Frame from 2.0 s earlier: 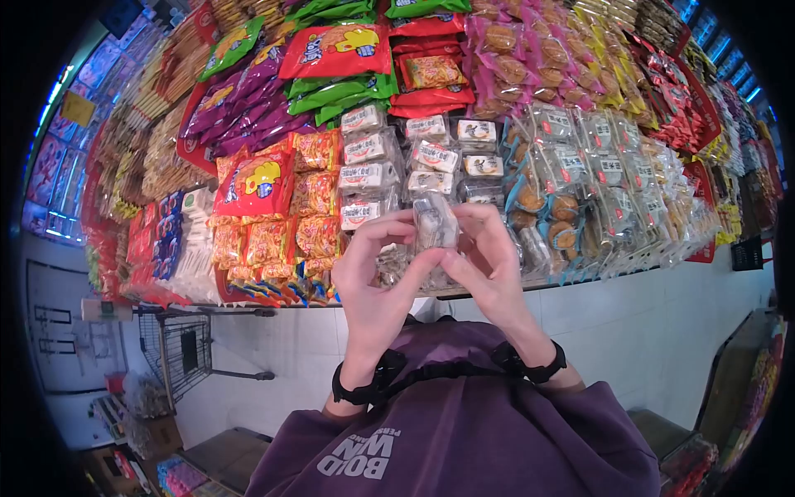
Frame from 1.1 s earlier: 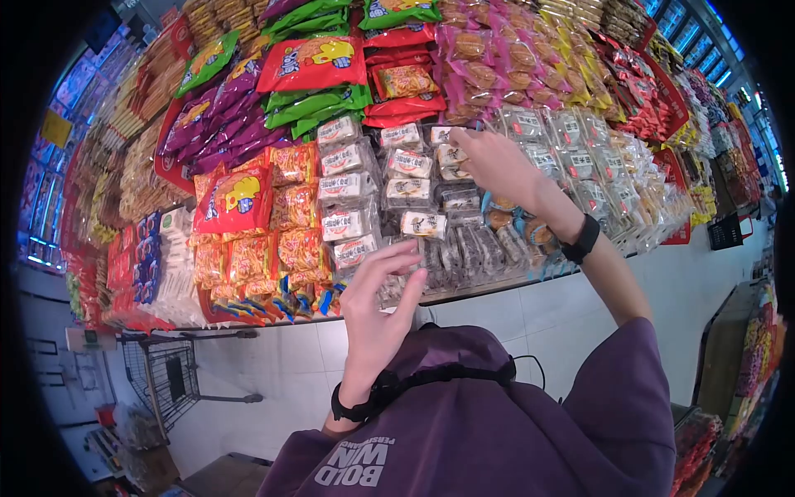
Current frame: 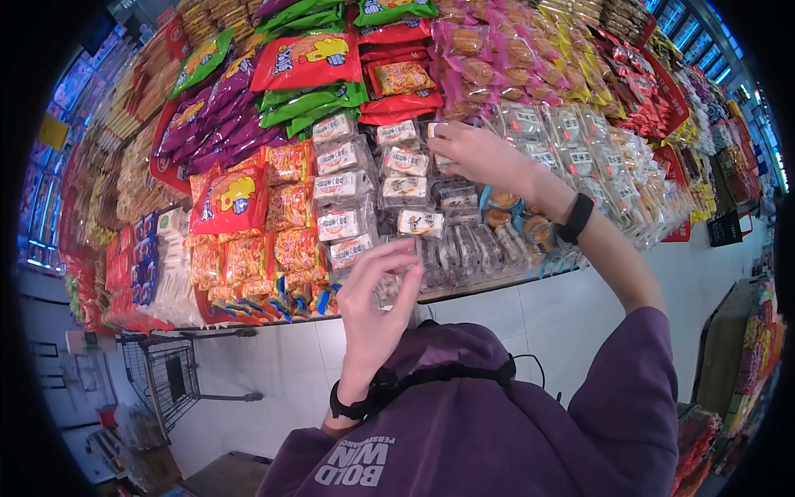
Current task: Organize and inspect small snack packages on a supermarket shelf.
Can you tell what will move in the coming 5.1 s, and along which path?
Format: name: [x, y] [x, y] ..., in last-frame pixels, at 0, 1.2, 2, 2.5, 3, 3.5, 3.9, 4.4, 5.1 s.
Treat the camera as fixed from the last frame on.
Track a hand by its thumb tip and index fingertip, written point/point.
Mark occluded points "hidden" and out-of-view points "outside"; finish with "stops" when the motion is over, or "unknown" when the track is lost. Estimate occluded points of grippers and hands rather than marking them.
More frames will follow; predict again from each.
clear-wrapped white cake with black and yellow label: [440, 132] [427, 160] [427, 242] [428, 240] [458, 188] stops
clear-wrapped white cake with black and yellow label: [420, 224] [420, 224] [420, 224] [420, 224] [420, 224] [420, 224] [420, 224] [405, 227] [404, 223]
left hand: [416, 270]/[411, 258] [434, 281]/[431, 255] [417, 253]/[414, 236] [412, 258]/[411, 240] [421, 270]/[429, 260] [434, 274]/[439, 266] [434, 279]/[441, 271] [431, 280]/[436, 272] [429, 283]/[434, 274]
right hand: [450, 171]/[440, 148] [440, 178]/[442, 139] [450, 254]/[451, 229] [450, 256]/[449, 224] [470, 197]/[469, 180] [469, 199]/[471, 188] [436, 233]/[438, 211] [418, 237]/[409, 223] [410, 171]/[401, 145]

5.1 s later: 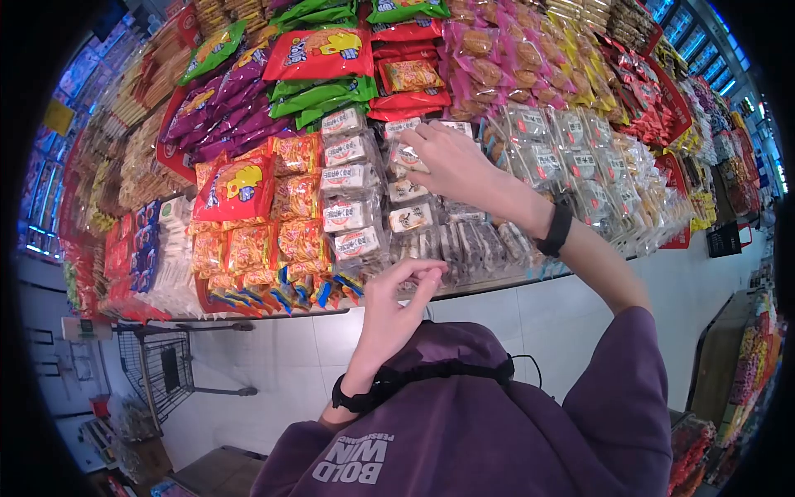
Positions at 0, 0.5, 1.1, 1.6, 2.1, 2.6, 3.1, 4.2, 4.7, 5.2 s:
clear-wrapped white cake with red and black label: [407, 157] [409, 152] [402, 243] [402, 248] [403, 231] [347, 140] [334, 148] stops
clear-wrapped white cake with red and black label: [401, 127] [401, 127] [401, 127] [401, 127] [401, 127] hidden hidden [394, 128] [379, 103] [270, 232]
left hand: [433, 276]/[439, 268] [417, 261]/[421, 241] [390, 246]/[398, 241] [396, 257]/[396, 245] [396, 259]/[393, 263] [355, 213]/[331, 179] [364, 212]/[337, 181] [358, 205]/[321, 158] [284, 247]/[296, 223] [271, 239]/[278, 217]
right hand: [417, 166]/[410, 140] [422, 173]/[421, 139] [416, 260]/[413, 228] [414, 263]/[413, 226] [411, 250]/[413, 220] [353, 155]/[351, 124] [346, 158]/[345, 144] [403, 138]/[392, 118] [390, 124]/[389, 95] [290, 254]/[260, 208]

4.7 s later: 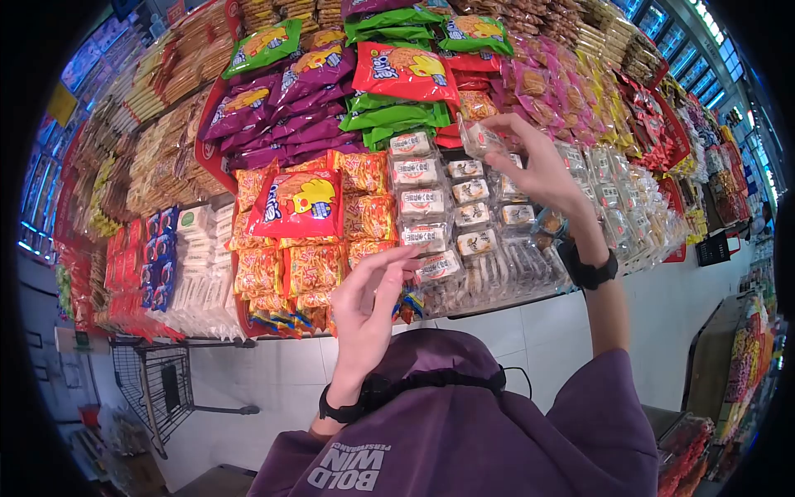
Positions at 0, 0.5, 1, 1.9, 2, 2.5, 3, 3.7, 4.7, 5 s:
clear-wrapped white cake with red and black label: [482, 138] [399, 257] [357, 311] [332, 340] [347, 342] [351, 332] [343, 329] [357, 321] [397, 232] [408, 134]
left hand: [399, 271]/[409, 247] [385, 263]/[385, 239] [364, 321]/[344, 282] [344, 353]/[312, 322] [345, 352]/[314, 324] [332, 341]/[352, 304] [350, 335]/[337, 329] [360, 336]/[333, 307] [359, 329]/[350, 292] [371, 344]/[371, 313]
right hand: [489, 159]/[487, 130] [413, 279]/[406, 232] [385, 311]/[373, 282] [360, 344]/[350, 336] [361, 350]/[354, 324] [375, 339]/[343, 326] [358, 347]/[347, 323] [380, 326]/[329, 313] [410, 247]/[412, 212] [420, 145]/[414, 118]

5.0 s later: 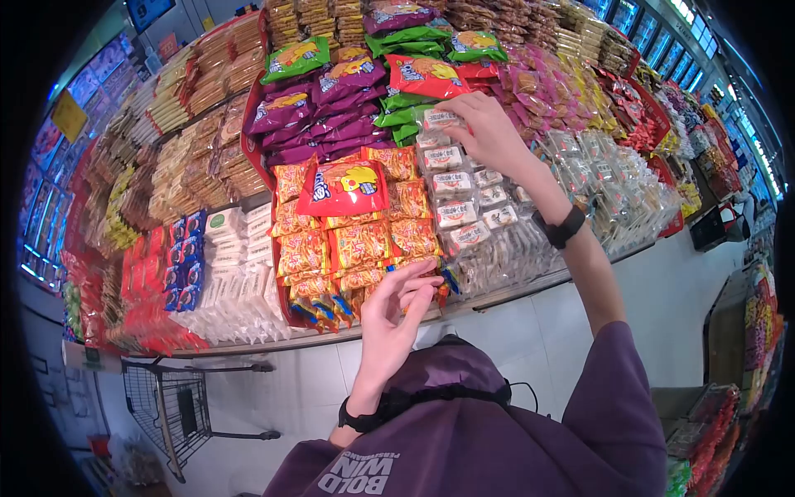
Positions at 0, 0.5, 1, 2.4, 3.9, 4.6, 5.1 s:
clear-wrapped white cake with red and black label: [442, 118] [432, 130] [431, 135] hidden [436, 135] stops
red noodle snack bag with yellow chick: [343, 189] [343, 189] [343, 189] [343, 189] [343, 189] [346, 150] [327, 292]
left hand: [430, 292]/[427, 264] [422, 289]/[425, 268] [428, 285]/[432, 270] [465, 241]/[475, 208] [434, 321]/[436, 311] [427, 323]/[426, 318] [335, 303]/[339, 288]
right hand: [449, 129]/[443, 108] [437, 137]/[436, 123] [435, 147]/[430, 129] [424, 172]/[424, 132] [424, 257]/[421, 212] [377, 177]/[374, 151] [373, 343]/[352, 310]

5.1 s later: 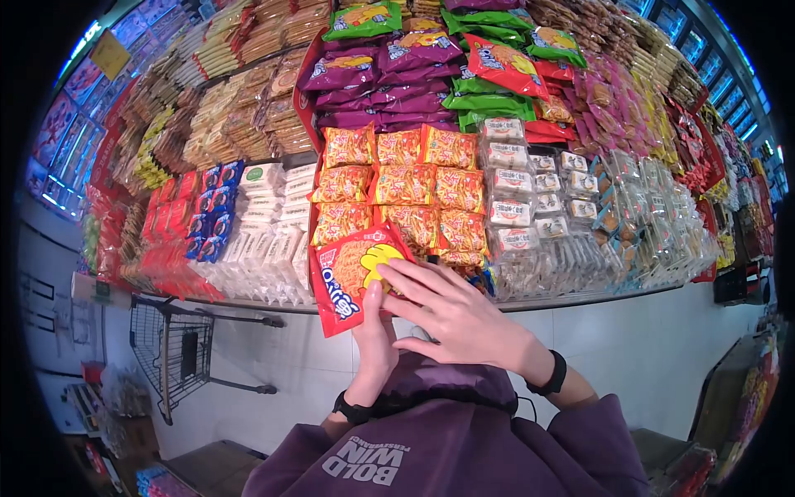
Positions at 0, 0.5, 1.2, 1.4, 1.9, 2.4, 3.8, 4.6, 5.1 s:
red noodle snack bag with yellow chick: [363, 273] [344, 291] [397, 309] [413, 291] [444, 199] [476, 223] [462, 198] [484, 229] [459, 200]
left hand: [368, 286]/[374, 268] [342, 301]/[328, 280] [395, 328]/[383, 289] [400, 289]/[381, 262] [418, 228]/[405, 200] [495, 290]/[513, 250] [459, 247]/[455, 222] [453, 256]/[433, 216] [439, 229]/[400, 187]
right hand: [402, 338]/[387, 300] [388, 229]/[405, 184] [430, 306]/[428, 279] [443, 304]/[440, 286] [478, 225]/[477, 204] [467, 235]/[436, 226] [488, 239]/[484, 214] [501, 257]/[510, 211] [517, 223]/[528, 182]

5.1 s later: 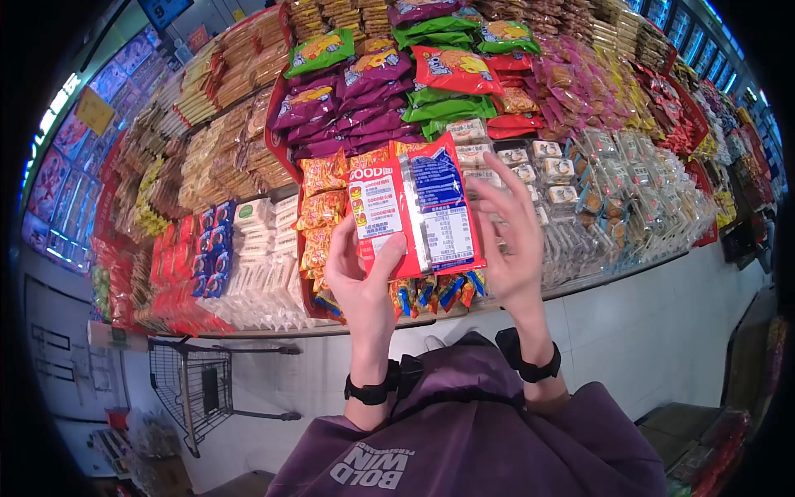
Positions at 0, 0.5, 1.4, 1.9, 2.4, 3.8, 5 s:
red noodle snack bag with yellow chick: [416, 209] [420, 241] [418, 221] [426, 212] [443, 195] [424, 219] [410, 228]
left hand: [398, 238]/[361, 206] [320, 254]/[373, 209] [414, 251]/[352, 194] [428, 267]/[432, 220] [402, 242]/[375, 218] [426, 254]/[396, 228] [422, 247]/[391, 218]
right hand: [472, 220]/[472, 179] [450, 251]/[449, 220] [470, 253]/[445, 216] [437, 261]/[442, 207] [474, 224]/[474, 186] [469, 228]/[471, 188] [439, 258]/[443, 199]

